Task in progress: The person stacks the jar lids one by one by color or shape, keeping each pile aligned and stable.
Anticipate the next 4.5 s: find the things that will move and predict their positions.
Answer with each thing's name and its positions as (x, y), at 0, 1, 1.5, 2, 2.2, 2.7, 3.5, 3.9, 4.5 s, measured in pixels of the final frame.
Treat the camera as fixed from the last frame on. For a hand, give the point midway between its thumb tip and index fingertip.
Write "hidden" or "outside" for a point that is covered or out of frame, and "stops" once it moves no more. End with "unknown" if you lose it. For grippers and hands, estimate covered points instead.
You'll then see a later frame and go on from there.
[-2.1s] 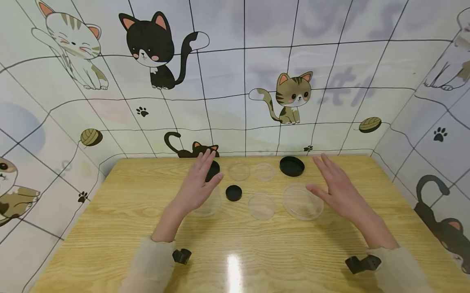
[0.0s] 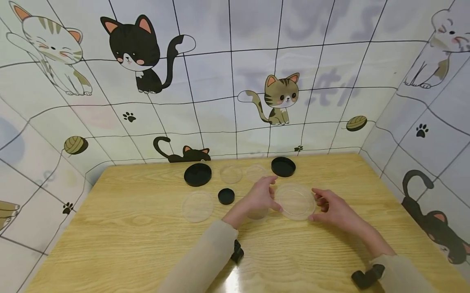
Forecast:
large clear plastic lid: (295, 202) (296, 201) (298, 200) (287, 202) (278, 207) (247, 227) (220, 246) (218, 244) (214, 245)
left hand: (284, 193) (283, 199) (284, 196) (272, 201) (262, 206) (230, 229) (203, 247) (202, 246) (198, 247)
right hand: (314, 204) (314, 205) (316, 202) (306, 205) (296, 210) (265, 228) (238, 243) (237, 242) (233, 243)

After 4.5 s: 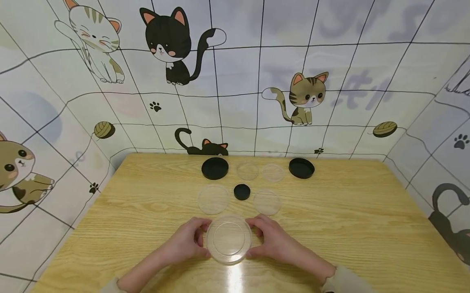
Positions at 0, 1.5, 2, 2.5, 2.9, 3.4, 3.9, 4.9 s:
left hand: (214, 238) (202, 212) (201, 200) (201, 200) (202, 201) (203, 201) (204, 202) (207, 209)
right hand: (248, 238) (243, 213) (231, 194) (229, 192) (229, 194) (227, 196) (227, 197) (234, 204)

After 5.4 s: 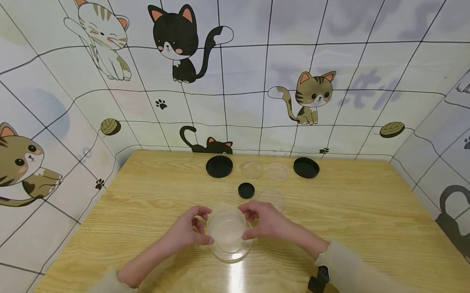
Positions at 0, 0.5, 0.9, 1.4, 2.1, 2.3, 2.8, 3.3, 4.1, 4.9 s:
left hand: (215, 226) (214, 233) (215, 235) (215, 233) (214, 228) (213, 227) (220, 205) (252, 197) (264, 203) (269, 204)
right hand: (244, 223) (243, 230) (243, 231) (242, 230) (241, 225) (243, 224) (273, 210) (290, 204) stops

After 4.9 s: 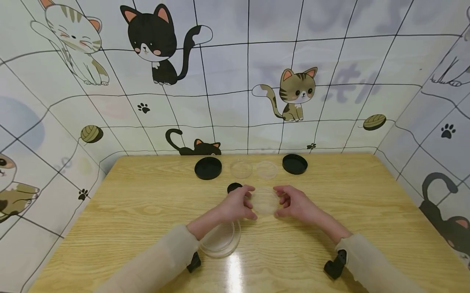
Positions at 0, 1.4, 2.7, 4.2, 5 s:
smaller clear plastic lid: (264, 201) (265, 201) (218, 222) (216, 228) (216, 229)
left hand: (259, 203) (259, 201) (210, 224) (208, 230) (212, 198)
right hand: (277, 201) (277, 202) (230, 221) (226, 226) (242, 194)

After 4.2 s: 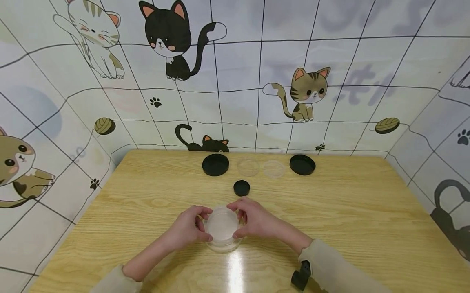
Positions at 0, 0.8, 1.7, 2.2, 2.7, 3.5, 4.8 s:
left hand: (215, 226) (219, 194) (237, 173) (241, 168) (242, 167) (243, 170) (237, 174)
right hand: (232, 222) (250, 192) (259, 170) (259, 165) (258, 164) (257, 170) (253, 175)

